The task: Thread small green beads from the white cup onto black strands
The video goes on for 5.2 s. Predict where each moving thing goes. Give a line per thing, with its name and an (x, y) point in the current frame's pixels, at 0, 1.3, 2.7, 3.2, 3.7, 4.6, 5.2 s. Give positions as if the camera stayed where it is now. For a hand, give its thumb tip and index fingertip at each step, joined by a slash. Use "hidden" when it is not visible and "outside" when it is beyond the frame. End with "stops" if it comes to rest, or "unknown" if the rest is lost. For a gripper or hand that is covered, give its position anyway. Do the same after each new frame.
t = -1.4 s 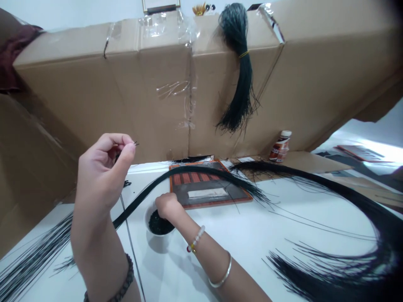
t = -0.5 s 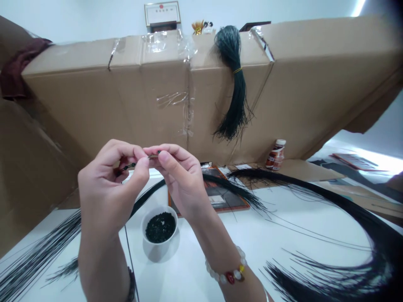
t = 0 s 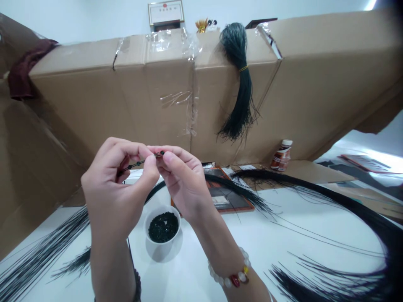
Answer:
thin black strands with beads: (129, 242) (128, 239) (135, 238) (136, 233) (150, 225) (164, 246) (164, 212)
left hand: (153, 153)/(153, 161) (148, 157)/(148, 163) (154, 150)/(151, 156) (155, 148)/(152, 155) (159, 145)/(159, 156) (164, 144)/(157, 155) (163, 144)/(158, 154)

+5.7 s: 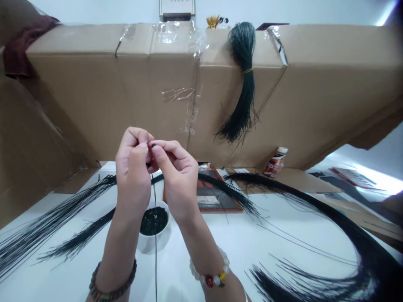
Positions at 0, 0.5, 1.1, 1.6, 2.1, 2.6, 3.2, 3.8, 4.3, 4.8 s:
thin black strands with beads: (155, 200) (154, 203) (152, 205) (144, 211) (129, 217) (131, 211) (137, 207) (150, 206) (150, 209) (153, 206)
left hand: (156, 139)/(148, 151) (157, 143)/(146, 152) (151, 145)/(149, 152) (149, 146)/(149, 151) (154, 148)/(152, 156) (159, 144)/(157, 148) (164, 144)/(161, 149) (166, 138)/(162, 147) (169, 143)/(165, 150) (171, 143)/(167, 146)
right hand: (154, 146)/(150, 147) (155, 146)/(149, 145) (157, 146)/(153, 144) (158, 146)/(153, 144) (158, 150)/(153, 148) (165, 142)/(163, 144) (163, 143)/(163, 146) (168, 141)/(163, 139) (171, 142)/(169, 148) (173, 142)/(172, 151)

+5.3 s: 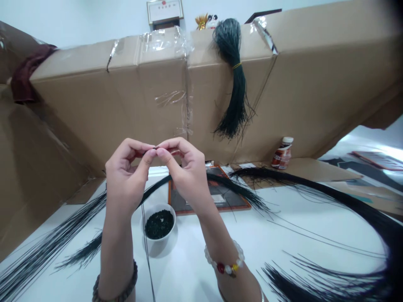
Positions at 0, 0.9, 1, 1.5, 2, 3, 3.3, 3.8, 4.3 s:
thin black strands with beads: (144, 213) (153, 204) (153, 202) (125, 213) (118, 213) (137, 218) stops
left hand: (158, 148)/(154, 152) (153, 158)/(150, 160) (151, 157)/(149, 159) (108, 153)/(103, 158) (108, 156)/(105, 159) (146, 169)/(145, 174) (145, 167)/(143, 173) (140, 165)/(136, 171) (142, 163)/(140, 168)
right hand: (158, 147)/(158, 151) (151, 152)/(152, 159) (151, 150)/(153, 159) (151, 210)/(154, 205) (151, 219)/(153, 213) (158, 159)/(170, 161) (154, 159)/(169, 160) (144, 159)/(150, 151) (144, 158)/(151, 152)

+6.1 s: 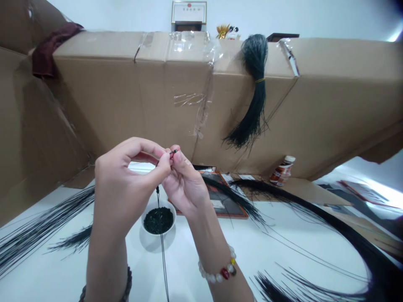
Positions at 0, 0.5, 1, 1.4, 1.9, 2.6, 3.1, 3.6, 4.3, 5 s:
left hand: (167, 153)/(168, 159) (168, 154)/(168, 159) (169, 155)/(170, 156) (169, 157)/(169, 158) (172, 162)/(170, 166) (171, 159)/(171, 161) (172, 156)/(175, 158) (171, 152)/(175, 156) stops

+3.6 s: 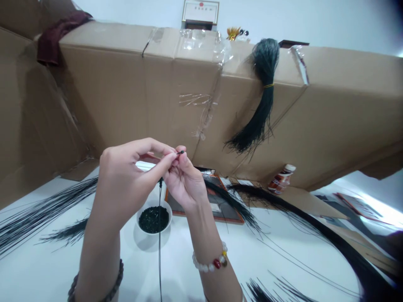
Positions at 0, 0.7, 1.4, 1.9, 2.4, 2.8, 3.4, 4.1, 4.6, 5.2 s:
thin black strands with beads: (160, 203) (160, 201) (162, 201) (166, 201) (171, 201) (189, 210) (183, 202) (178, 207) (172, 209) (179, 209)
left hand: (174, 152)/(178, 157) (174, 153)/(177, 156) (175, 152)/(176, 156) (177, 156)/(176, 157) (181, 152)/(181, 156) (185, 150)/(182, 153) (182, 156)/(181, 154) stops
right hand: (180, 152)/(183, 149) (175, 150)/(181, 149) (179, 150)/(182, 147) (178, 153)/(181, 150) (183, 151)/(186, 152) (188, 147)/(192, 151) (185, 150)/(189, 151) (182, 151)/(187, 152) (180, 151)/(184, 153) (182, 148)/(184, 152)

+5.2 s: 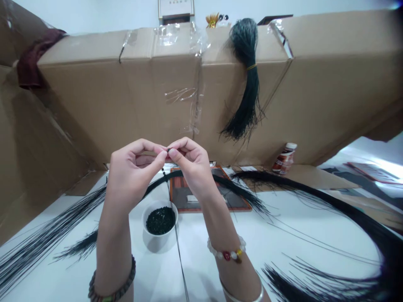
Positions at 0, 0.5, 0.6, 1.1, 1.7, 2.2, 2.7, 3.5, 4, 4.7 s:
thin black strands with beads: (173, 208) (175, 205) (176, 208) (182, 210) (190, 207) (181, 208) (165, 205) (164, 206) (171, 209) (182, 209)
left hand: (169, 153)/(166, 154) (170, 152)/(170, 150) (171, 152)/(171, 150) (176, 155)/(175, 146) (184, 154)/(183, 144) (178, 151)/(166, 131) (174, 159)/(154, 130) (175, 167)/(161, 145) (180, 153)/(169, 152) (176, 152)/(171, 155)
right hand: (166, 148)/(170, 151) (170, 148)/(173, 150) (170, 147)/(174, 150) (173, 144)/(177, 145) (182, 140)/(185, 142) (174, 144)/(177, 145) (167, 148)/(170, 153) (166, 148)/(167, 156) (170, 142)/(171, 154) (171, 144)/(170, 154)

